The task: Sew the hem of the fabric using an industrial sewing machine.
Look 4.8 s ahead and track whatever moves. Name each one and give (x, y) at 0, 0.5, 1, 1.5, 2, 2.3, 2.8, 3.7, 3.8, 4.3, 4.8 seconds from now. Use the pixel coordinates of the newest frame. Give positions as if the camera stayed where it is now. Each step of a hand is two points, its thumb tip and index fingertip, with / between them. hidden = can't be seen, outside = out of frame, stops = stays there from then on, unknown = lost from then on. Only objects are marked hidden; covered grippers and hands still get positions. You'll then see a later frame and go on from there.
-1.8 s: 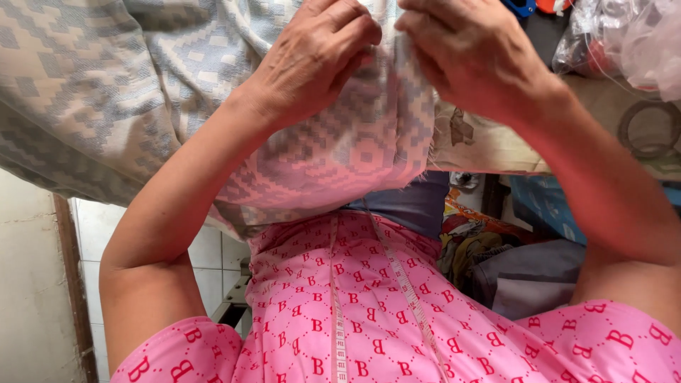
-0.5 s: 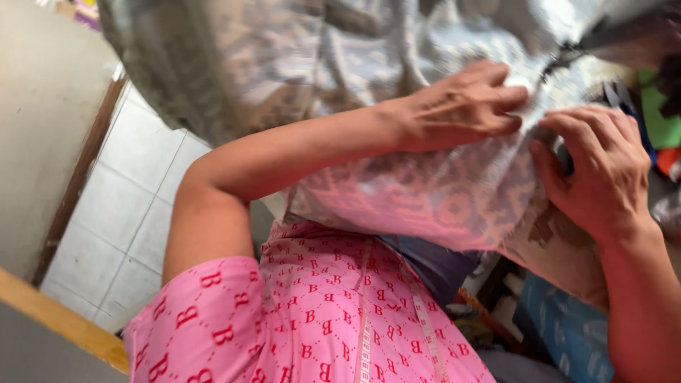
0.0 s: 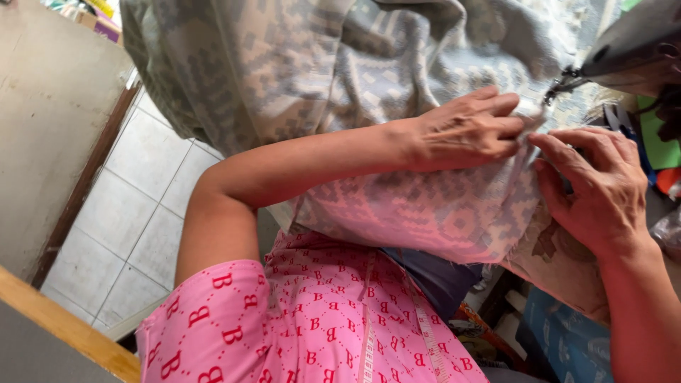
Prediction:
pale blue and cream patterned fabric: (356, 101) (391, 95) (402, 97) (408, 98) (406, 98) (412, 97) (415, 93) (406, 85) (400, 84) (365, 82) (358, 71)
left hand: (518, 137)/(516, 138) (511, 154)/(525, 151) (510, 159)/(526, 153) (519, 158)/(532, 152) (525, 153)/(533, 148) (528, 149)/(528, 147) (526, 149)/(530, 147) (541, 134)/(540, 132) (541, 135)/(537, 131) (544, 125)/(537, 120) (482, 100)/(502, 50)
right hand: (545, 154)/(537, 136) (547, 163)/(540, 143) (552, 164)/(546, 146) (556, 169)/(543, 147) (557, 161)/(549, 142) (554, 163)/(544, 147) (554, 164)/(540, 147) (567, 159)/(552, 137) (574, 159)/(556, 135) (580, 154)/(563, 131) (450, 263)/(447, 250)

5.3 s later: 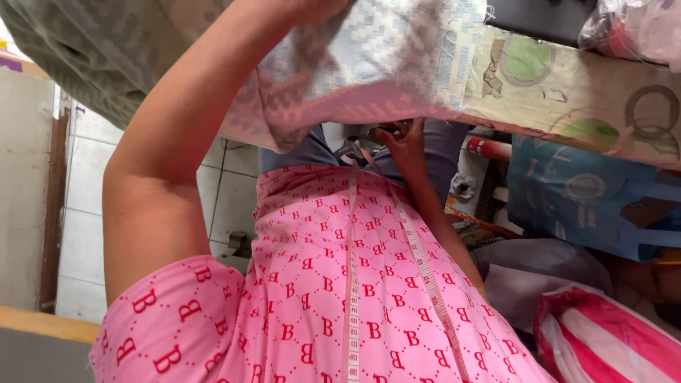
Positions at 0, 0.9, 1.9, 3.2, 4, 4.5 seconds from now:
pale blue and cream patterned fabric: (287, 59) (284, 84) (272, 100) (302, 119) (285, 116) (309, 93)
left hand: (379, 15)/(368, 12) (329, 304)/(372, 214) (364, 277)/(352, 280) (338, 286)/(324, 287) (340, 282)/(342, 304) (358, 291)/(355, 288)
right hand: (377, 130)/(408, 101) (357, 241)/(347, 237) (417, 138)/(410, 130) (456, 141)/(449, 152) (436, 132)/(433, 124) (446, 157)/(431, 149)

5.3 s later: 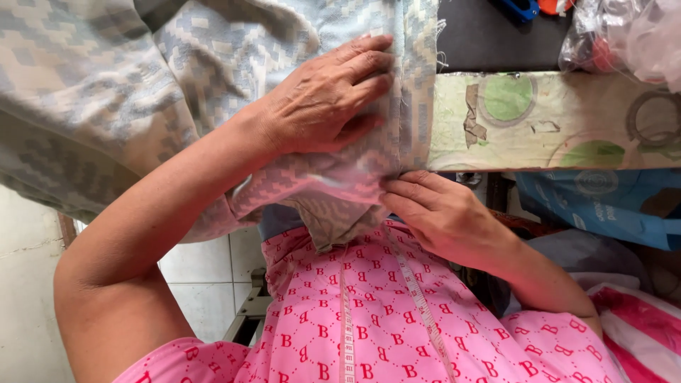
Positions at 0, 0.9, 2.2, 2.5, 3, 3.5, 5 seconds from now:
pale blue and cream patterned fabric: (229, 96) (243, 92) (252, 94) (243, 92) (240, 93) (241, 84) (265, 92)
left hand: (379, 116)/(388, 84) (373, 72)/(371, 83) (385, 108)/(402, 86) (385, 103)/(393, 94) (384, 88)/(394, 74) (381, 61)/(391, 53) (374, 102)/(377, 98)
right hand: (396, 211)/(381, 197) (404, 127)/(397, 103) (413, 118)/(405, 81) (411, 123)/(399, 98) (412, 107)/(402, 77) (411, 90)/(401, 53) (422, 100)/(407, 95)

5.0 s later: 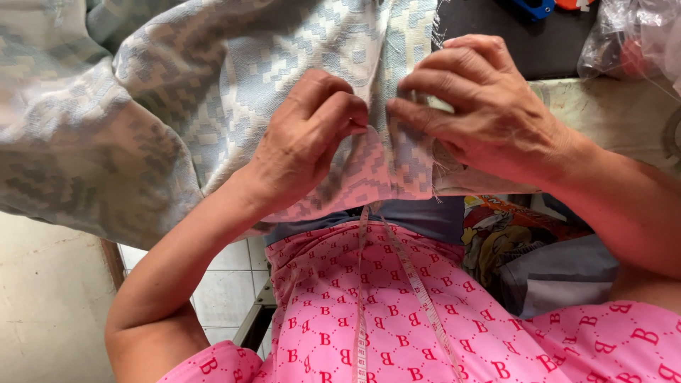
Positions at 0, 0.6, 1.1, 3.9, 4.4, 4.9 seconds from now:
pale blue and cream patterned fabric: (229, 112) (227, 109) (227, 118) (207, 124) (211, 98) (208, 90)
left hand: (356, 113)/(356, 109) (371, 126)/(375, 117) (360, 112)/(371, 105) unknown
right hand: (408, 109)/(390, 105) (414, 126)/(401, 126) (420, 131)/(405, 128) (429, 77)/(401, 51) (227, 66)/(169, 4) outside

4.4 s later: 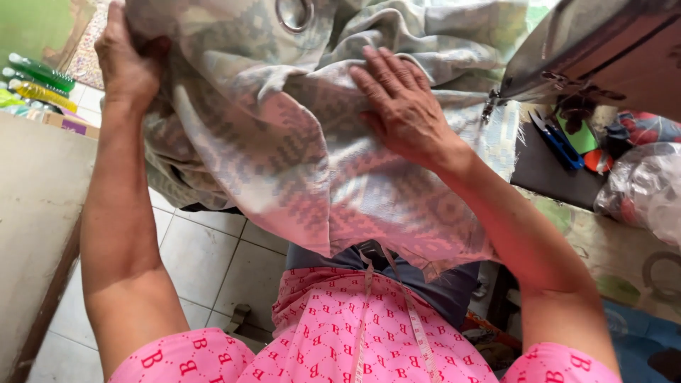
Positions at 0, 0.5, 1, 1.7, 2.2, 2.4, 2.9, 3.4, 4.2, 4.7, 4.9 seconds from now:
pale blue and cream patterned fabric: (325, 128) (318, 123) (316, 122) (331, 121) (331, 126) (335, 119) (338, 123) (330, 116) (336, 111) (350, 101) (350, 93)
right hand: (359, 111)/(353, 65) (407, 45)/(410, 9) (393, 151)/(399, 92) (419, 231)/(417, 220) (413, 224)/(412, 227) (431, 227)/(424, 226) (425, 221)/(424, 223) (414, 223)/(413, 219) (406, 247)/(402, 245) (473, 203)/(472, 209) (469, 140)/(469, 119)

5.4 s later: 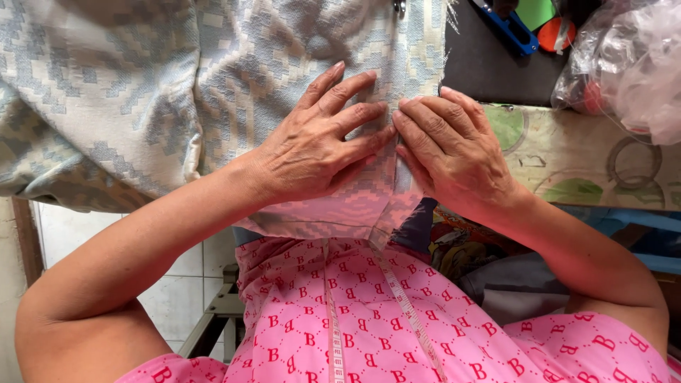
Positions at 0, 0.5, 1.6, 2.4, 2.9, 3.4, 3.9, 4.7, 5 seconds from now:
pale blue and cream patterned fabric: (229, 106) (225, 112) (241, 122) (235, 125) (236, 115) (248, 124) (241, 120) (225, 107) (219, 101)
left hand: (376, 148)/(393, 131) (378, 125)/(393, 106) (410, 236)/(387, 177) (333, 157)/(340, 153) (341, 168)/(367, 153) (399, 211)/(363, 182) (385, 156)/(370, 131) (378, 174)/(395, 134) (379, 175)/(389, 137)
right hand: (397, 141)/(394, 115) (399, 113)/(397, 90) (423, 132)/(398, 104) (411, 201)/(401, 192) (403, 196)/(393, 190) (405, 153)/(410, 146) (405, 159)/(409, 158) (407, 162)/(401, 139) (406, 167)/(400, 144)

